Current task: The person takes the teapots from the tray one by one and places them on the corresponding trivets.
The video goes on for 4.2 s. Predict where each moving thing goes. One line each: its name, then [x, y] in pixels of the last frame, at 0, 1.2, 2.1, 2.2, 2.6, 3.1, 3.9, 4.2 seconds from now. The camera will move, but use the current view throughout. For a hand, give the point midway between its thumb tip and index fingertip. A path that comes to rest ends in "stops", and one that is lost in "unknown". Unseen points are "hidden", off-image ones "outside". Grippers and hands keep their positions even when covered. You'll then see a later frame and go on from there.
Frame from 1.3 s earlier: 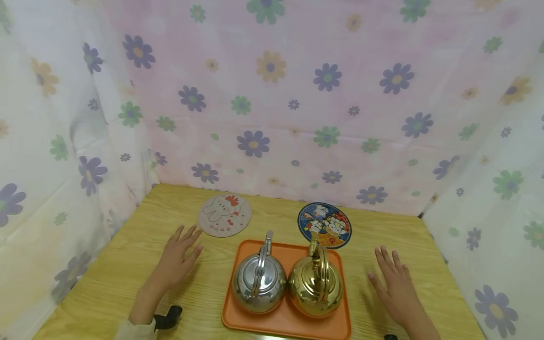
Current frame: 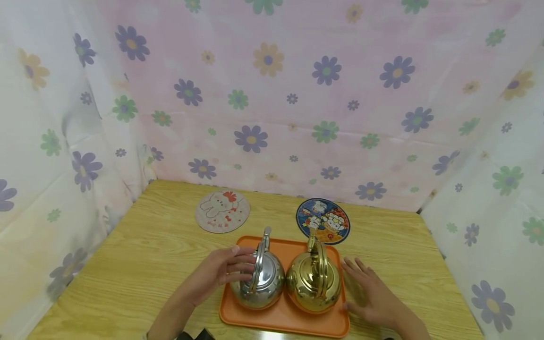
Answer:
silver teapot: [258, 278] [258, 278] [259, 278] [259, 278] [258, 277] [257, 276] [253, 270] [252, 268]
left hand: [243, 249] [258, 256] [260, 255] [259, 255] [260, 255] [259, 254] [252, 246] [253, 244]

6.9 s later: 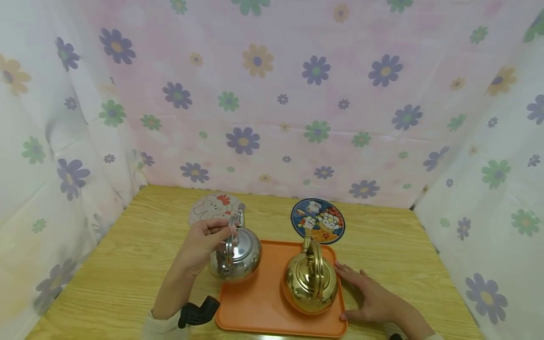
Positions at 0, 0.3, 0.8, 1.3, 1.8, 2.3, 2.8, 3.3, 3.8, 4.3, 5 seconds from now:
silver teapot: [235, 253] [231, 250] [227, 245] [223, 242] [219, 236] [217, 232] [215, 229] [215, 224] [213, 218] [214, 216] [214, 212]
left hand: [228, 226] [224, 223] [219, 218] [216, 215] [214, 210] [210, 206] [204, 203] [203, 198] [203, 193] [204, 190] [204, 185]

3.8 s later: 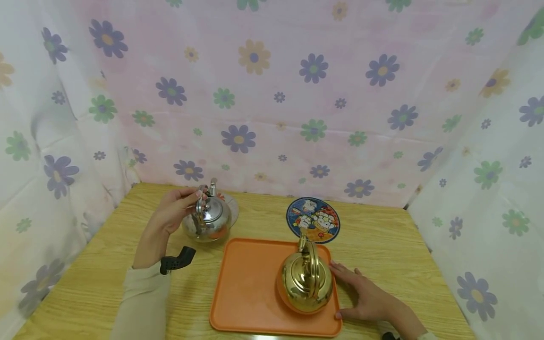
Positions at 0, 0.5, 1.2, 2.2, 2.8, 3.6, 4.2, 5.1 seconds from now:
left hand: [198, 192] [199, 189] [199, 184] [197, 180] [198, 181] [196, 186] [195, 207] [225, 276]

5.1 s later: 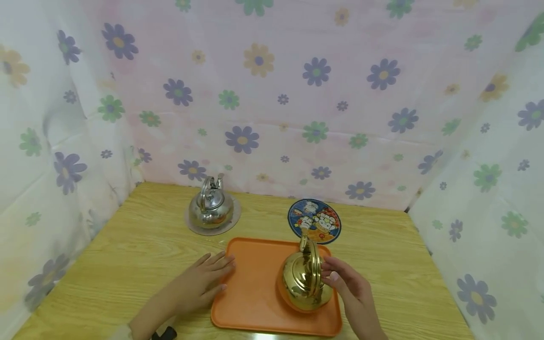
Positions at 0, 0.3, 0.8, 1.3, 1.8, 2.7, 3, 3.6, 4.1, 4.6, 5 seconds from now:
gold teapot: [306, 280] [306, 280] [305, 280] [305, 280] [305, 279] [304, 277] [303, 278] [302, 275] [300, 270] [300, 267] [298, 262]
right hand: [322, 263] [316, 257] [308, 256] [304, 256] [303, 256] [304, 255] [304, 255] [304, 251] [302, 247] [303, 243] [300, 237]

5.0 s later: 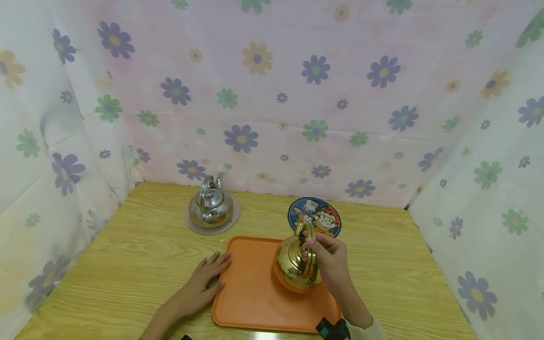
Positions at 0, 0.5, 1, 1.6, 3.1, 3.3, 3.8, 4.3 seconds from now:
gold teapot: [298, 261] [298, 258] [296, 253] [298, 246] [303, 236] [303, 235] [303, 230] [303, 228]
right hand: [300, 236] [300, 234] [297, 230] [299, 222] [303, 213] [303, 211] [304, 207] [304, 205]

